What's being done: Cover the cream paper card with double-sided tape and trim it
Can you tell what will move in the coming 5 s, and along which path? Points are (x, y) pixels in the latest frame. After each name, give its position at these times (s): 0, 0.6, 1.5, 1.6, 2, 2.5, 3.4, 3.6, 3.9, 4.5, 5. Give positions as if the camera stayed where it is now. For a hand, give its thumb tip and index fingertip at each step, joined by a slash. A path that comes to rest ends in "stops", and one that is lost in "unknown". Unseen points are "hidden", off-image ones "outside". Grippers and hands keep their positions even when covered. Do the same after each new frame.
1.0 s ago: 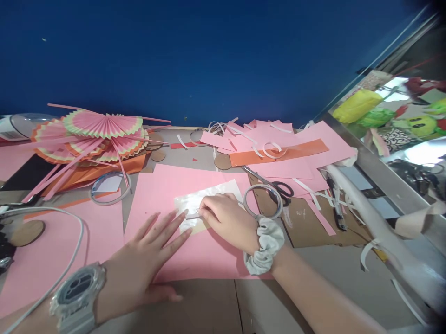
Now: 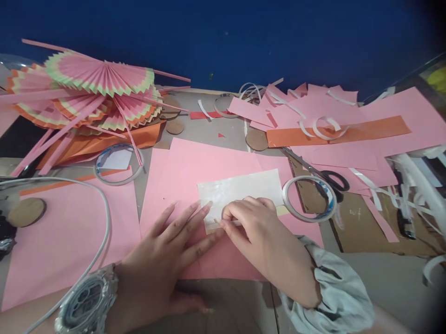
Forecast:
left hand: (209, 311)/(223, 231) outside/(219, 229) (203, 331)/(212, 224) (202, 328)/(211, 223) (207, 323)/(217, 225) (207, 323)/(213, 224) (208, 311)/(211, 225) (209, 304)/(214, 224) (211, 299)/(215, 224) (213, 281)/(212, 232) (212, 295)/(220, 226)
right hand: (226, 218)/(230, 228) (224, 220)/(227, 229) (223, 219)/(229, 229) (223, 219)/(229, 229) (224, 219)/(228, 228) (226, 218)/(228, 228) (227, 219)/(229, 226) (228, 218)/(231, 227) (227, 221)/(229, 221) (238, 214)/(244, 222) (241, 217)/(247, 226)

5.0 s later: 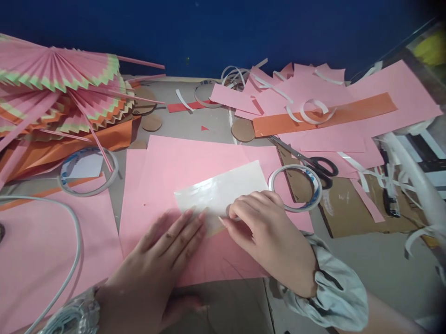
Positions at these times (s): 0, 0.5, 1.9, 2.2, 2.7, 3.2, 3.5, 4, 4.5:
left hand: (204, 300)/(208, 228) (204, 303)/(207, 228) (202, 293)/(211, 233) (201, 289)/(210, 232) (204, 287)/(211, 231) (212, 292)/(211, 230) (241, 282)/(234, 218) (236, 293)/(229, 219) unknown
right hand: (229, 216)/(236, 225) (229, 214)/(236, 226) (235, 211)/(243, 213) (238, 210)/(243, 213) (241, 209)/(242, 214) (240, 211)/(243, 217) (242, 210)/(242, 217) (243, 209)/(245, 219) (243, 209)/(246, 220)

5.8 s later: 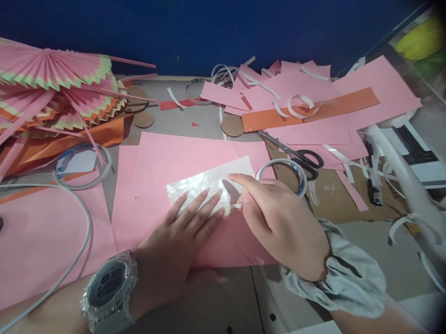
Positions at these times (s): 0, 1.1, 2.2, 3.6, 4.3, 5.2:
cream paper card covered with tape: (213, 187) (192, 188) (194, 188) (193, 190) (193, 191) (180, 200)
roll of double-sided tape: (282, 181) (266, 181) (275, 172) stops
right hand: (247, 196)/(229, 178) (248, 191)/(255, 190) (240, 191)/(252, 199) (232, 189)/(248, 192) (233, 188)/(246, 192) (229, 191)/(234, 199)

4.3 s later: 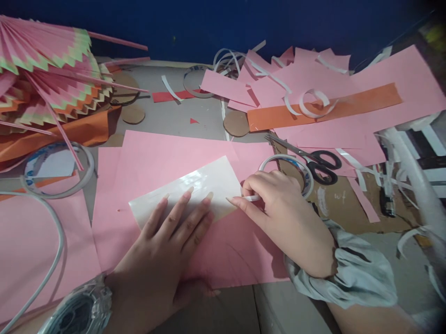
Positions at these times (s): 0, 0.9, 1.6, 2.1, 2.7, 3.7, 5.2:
cream paper card covered with tape: (190, 199) (175, 212) (177, 212) (178, 211) (177, 212) (178, 215) (176, 216)
right hand: (235, 196)/(250, 202) (231, 201)/(236, 209) (239, 205)/(247, 214) (237, 199)/(242, 209) (240, 204)/(243, 209) (243, 199)/(245, 210) (245, 197)/(243, 206)

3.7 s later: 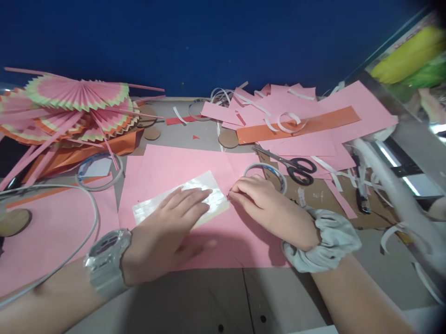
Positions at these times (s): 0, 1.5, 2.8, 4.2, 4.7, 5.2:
cream paper card covered with tape: (183, 204) (181, 204) (192, 201) (198, 207) stops
black-handled scissors: (287, 163) (287, 163) (287, 163) hidden (304, 165) (284, 246)
left hand: (210, 240)/(210, 208) (223, 245)/(229, 206) (213, 197)/(214, 157) (216, 201)/(210, 166) (223, 214)/(212, 163) (223, 211)/(211, 163)
right hand: (232, 192)/(235, 202) (234, 191)/(233, 200) (250, 172)/(244, 186) unknown

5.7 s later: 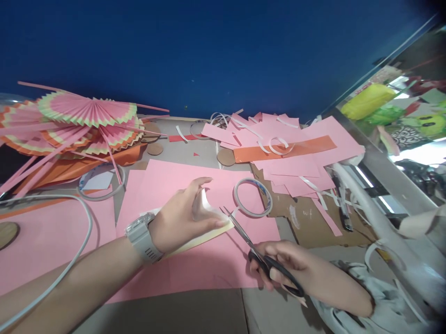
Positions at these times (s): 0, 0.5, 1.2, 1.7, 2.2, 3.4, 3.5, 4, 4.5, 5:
black-handled scissors: (258, 254) (254, 248) (254, 247) (253, 246) (253, 247) (252, 246) stops
right hand: (261, 272)/(255, 273) (256, 263)/(253, 268) (257, 262)/(252, 265) (254, 261)/(259, 266) (257, 263)/(259, 268) (251, 257)/(268, 269) (251, 257)/(268, 269) (249, 257)/(268, 269) (252, 259)/(266, 269) (253, 256)/(263, 267)

